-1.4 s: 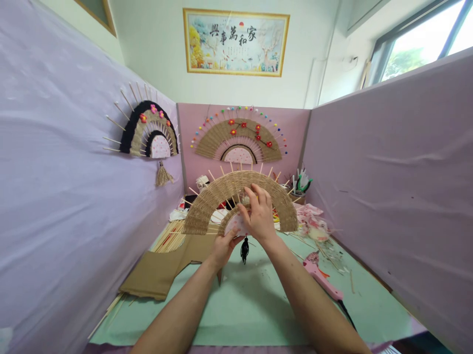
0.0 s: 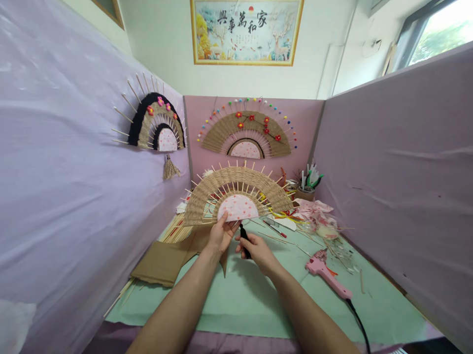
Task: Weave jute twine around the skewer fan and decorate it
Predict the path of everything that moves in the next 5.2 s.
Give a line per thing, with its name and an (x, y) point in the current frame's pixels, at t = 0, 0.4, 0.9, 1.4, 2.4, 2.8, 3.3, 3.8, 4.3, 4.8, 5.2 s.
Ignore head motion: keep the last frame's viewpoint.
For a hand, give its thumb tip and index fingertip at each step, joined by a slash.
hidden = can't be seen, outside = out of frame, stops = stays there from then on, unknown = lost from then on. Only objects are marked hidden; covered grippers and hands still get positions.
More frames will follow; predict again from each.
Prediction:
woven jute fan with black tassel: (238, 191) (241, 202) (228, 226) (248, 249) (243, 250) (243, 250) (243, 250) (245, 249) stops
pink hot glue gun: (325, 273) (325, 273) (323, 266) (363, 276) stops
left hand: (227, 211)/(230, 208) (228, 221)/(232, 217) (219, 249)/(222, 242) (235, 265)/(240, 261) (229, 290)/(237, 272) (232, 298)/(247, 303) (231, 290)/(240, 280) (231, 289)/(239, 273) (228, 289)/(239, 276) (227, 289)/(238, 277) (240, 298)/(247, 280)
right hand: (238, 236)/(236, 239) (274, 282)/(268, 284) (324, 273)/(329, 272) (367, 280)/(376, 277) outside/(192, 325) (269, 243)/(266, 237) (244, 290)/(239, 249) (246, 290)/(232, 250) (254, 282)/(240, 248) (256, 287)/(243, 251) (238, 302)/(221, 287)

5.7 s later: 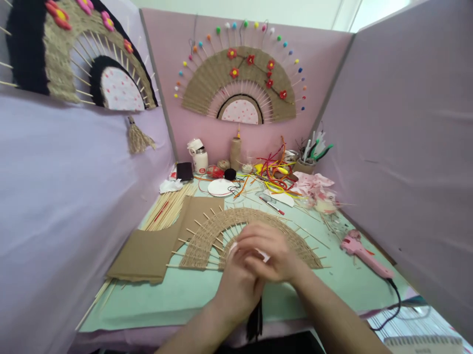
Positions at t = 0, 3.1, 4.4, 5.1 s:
red yarn tassel: (218, 174) (217, 164) (218, 304) (243, 349)
right hand: (245, 257)/(236, 250) (223, 162)/(223, 163) (265, 282)/(263, 280) (257, 311)/(243, 317)

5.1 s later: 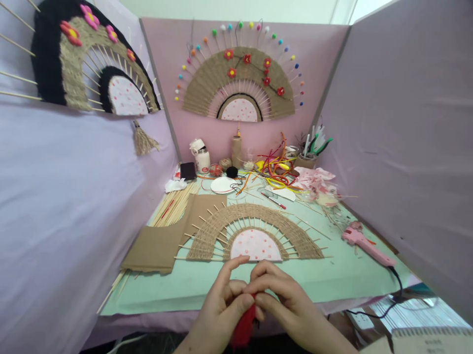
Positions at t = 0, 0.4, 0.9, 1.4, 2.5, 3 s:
red yarn tassel: (244, 323) (244, 307) hidden hidden (259, 167) (245, 177)
left hand: (252, 293)/(248, 258) (257, 293)/(259, 278) (253, 292)/(257, 307) (258, 299)/(266, 324) (262, 318)/(262, 325) (239, 278)/(242, 273)
right hand: (257, 293)/(245, 298) (256, 292)/(247, 295) (259, 294)/(249, 293) (262, 306)/(256, 307) (270, 169)/(272, 163) (265, 209)/(263, 199)

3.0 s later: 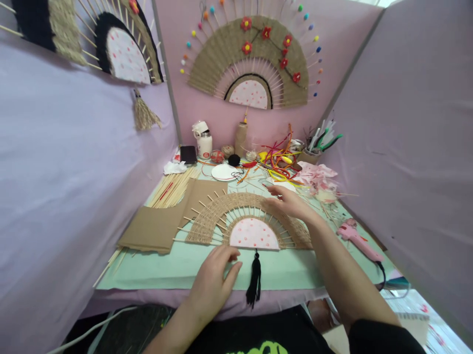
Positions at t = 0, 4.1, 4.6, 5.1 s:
right hand: (266, 199)/(265, 189) (278, 151)/(281, 153) (283, 137)/(285, 140) (276, 135)/(277, 138)

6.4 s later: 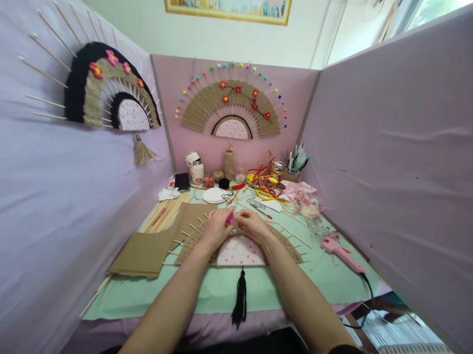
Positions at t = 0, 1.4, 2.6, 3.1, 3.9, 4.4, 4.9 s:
left hand: (234, 224)/(236, 208) (232, 216)/(232, 223) (237, 217)/(234, 222) (236, 217)/(233, 221) (236, 217)/(234, 224) stops
right hand: (234, 216)/(238, 218) (232, 220)/(234, 223) (229, 225)/(233, 223) (232, 220)/(232, 220) stops

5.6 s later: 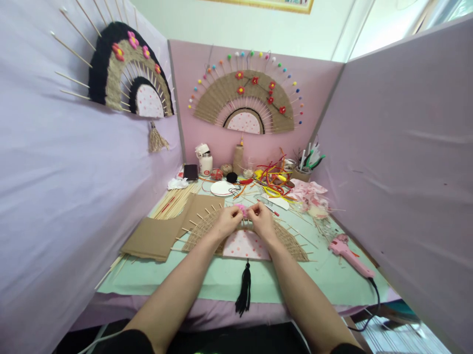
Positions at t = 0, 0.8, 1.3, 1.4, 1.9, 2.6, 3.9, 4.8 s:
bag of pink clay: (242, 210) (240, 212) (246, 218) (246, 221) (248, 223) (258, 235) (241, 217) (243, 219)
bag of yellow clay: (259, 174) (259, 174) (259, 174) (259, 174) (258, 172) (254, 172) (206, 203) (206, 203)
left hand: (242, 212)/(239, 219) (245, 215)/(244, 201) (249, 221)/(251, 210) (249, 224)/(252, 211) (248, 224)/(252, 210) (260, 237)/(263, 222) (247, 220)/(248, 201) (241, 218)/(249, 204)
right hand: (249, 209)/(250, 212) (249, 207)/(250, 209) (264, 176)/(265, 177) (262, 174)/(263, 172) (256, 171)/(261, 169) (253, 174)/(254, 173) (251, 215)/(247, 216) (249, 217)/(244, 218)

